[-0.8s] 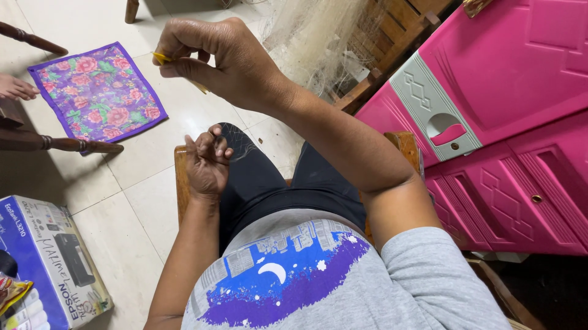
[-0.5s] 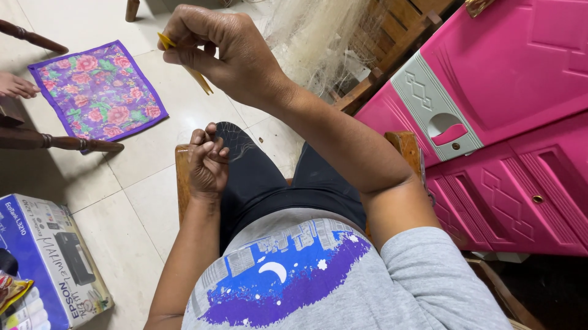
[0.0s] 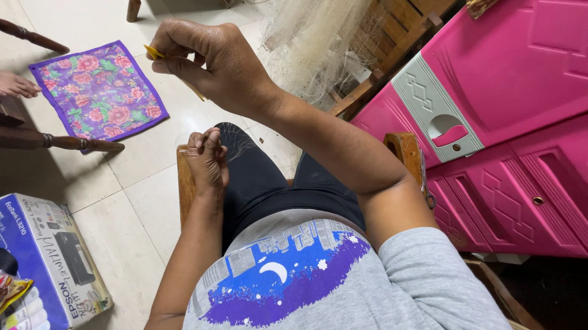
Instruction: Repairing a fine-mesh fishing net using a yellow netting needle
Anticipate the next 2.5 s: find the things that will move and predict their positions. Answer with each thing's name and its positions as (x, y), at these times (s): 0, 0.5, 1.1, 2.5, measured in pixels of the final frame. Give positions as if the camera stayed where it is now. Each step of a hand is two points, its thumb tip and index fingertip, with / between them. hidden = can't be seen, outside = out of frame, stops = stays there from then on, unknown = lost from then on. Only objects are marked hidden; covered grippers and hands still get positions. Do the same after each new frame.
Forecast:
yellow netting needle: (178, 74) (178, 71) (244, 96) (257, 133)
left hand: (218, 132)/(201, 147) (219, 131)/(202, 146) (222, 130)/(205, 144) (235, 136)/(230, 138)
right hand: (151, 66)/(165, 63) (150, 61)/(165, 59) (205, 110)/(202, 111) (237, 130)/(234, 128)

